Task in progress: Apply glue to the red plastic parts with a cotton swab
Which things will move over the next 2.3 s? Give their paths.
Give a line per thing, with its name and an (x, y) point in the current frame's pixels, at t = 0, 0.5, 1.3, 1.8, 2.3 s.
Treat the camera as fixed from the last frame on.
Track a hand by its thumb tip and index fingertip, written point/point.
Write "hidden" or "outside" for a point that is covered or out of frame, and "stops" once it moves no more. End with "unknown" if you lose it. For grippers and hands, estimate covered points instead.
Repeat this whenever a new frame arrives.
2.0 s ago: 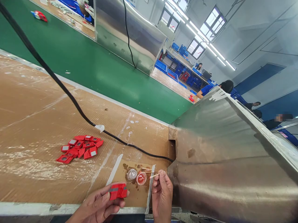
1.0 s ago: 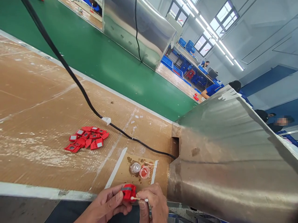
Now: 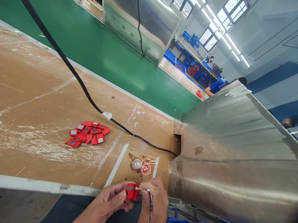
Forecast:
cotton swab: (142, 189) (143, 188) (144, 190) (144, 204) (136, 201)
right hand: (147, 191)/(138, 189) (149, 190)/(141, 188) (150, 192)/(142, 189) (149, 208)/(142, 206) (144, 209)/(134, 210)

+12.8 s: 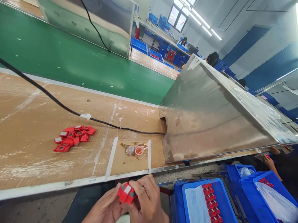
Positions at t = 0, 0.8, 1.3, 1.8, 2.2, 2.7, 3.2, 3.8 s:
left hand: (118, 184)/(128, 188) (121, 199)/(126, 178) (118, 201)/(122, 181) (120, 202)/(123, 180) (122, 198)/(122, 178) (123, 199)/(126, 179) (131, 199)/(126, 177) (132, 199)/(128, 186)
right hand: (130, 196)/(127, 185) (119, 219)/(123, 183) (120, 210)/(119, 190) (120, 211)/(118, 187) (131, 199)/(125, 180) (126, 203)/(127, 184) (148, 189)/(129, 180) (142, 181)/(129, 179)

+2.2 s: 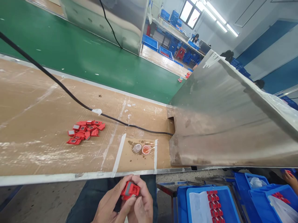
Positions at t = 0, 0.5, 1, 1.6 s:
red plastic part with grey stripe: (130, 190) (132, 193) (135, 193) (135, 197)
left hand: (127, 197)/(128, 177) (129, 200)/(133, 179) (136, 201)/(132, 177) (137, 202)/(134, 188)
right hand: (137, 203)/(131, 180) (131, 206)/(133, 185) (154, 192)/(135, 180) (149, 184)/(135, 180)

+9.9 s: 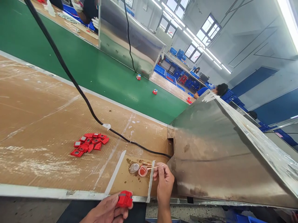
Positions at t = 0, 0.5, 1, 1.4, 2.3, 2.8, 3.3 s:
red plastic part with grey stripe: hidden hidden hidden (128, 198) (129, 201) (130, 203) (130, 203)
cotton swab: (153, 167) (158, 178) (142, 202) (137, 200) (141, 194) (139, 195) (142, 198)
right hand: (160, 165)/(153, 167) (163, 178)/(158, 179) (148, 204)/(139, 199) (142, 201)/(133, 194) (144, 197)/(137, 191) (143, 198)/(136, 194) (147, 199)/(140, 197)

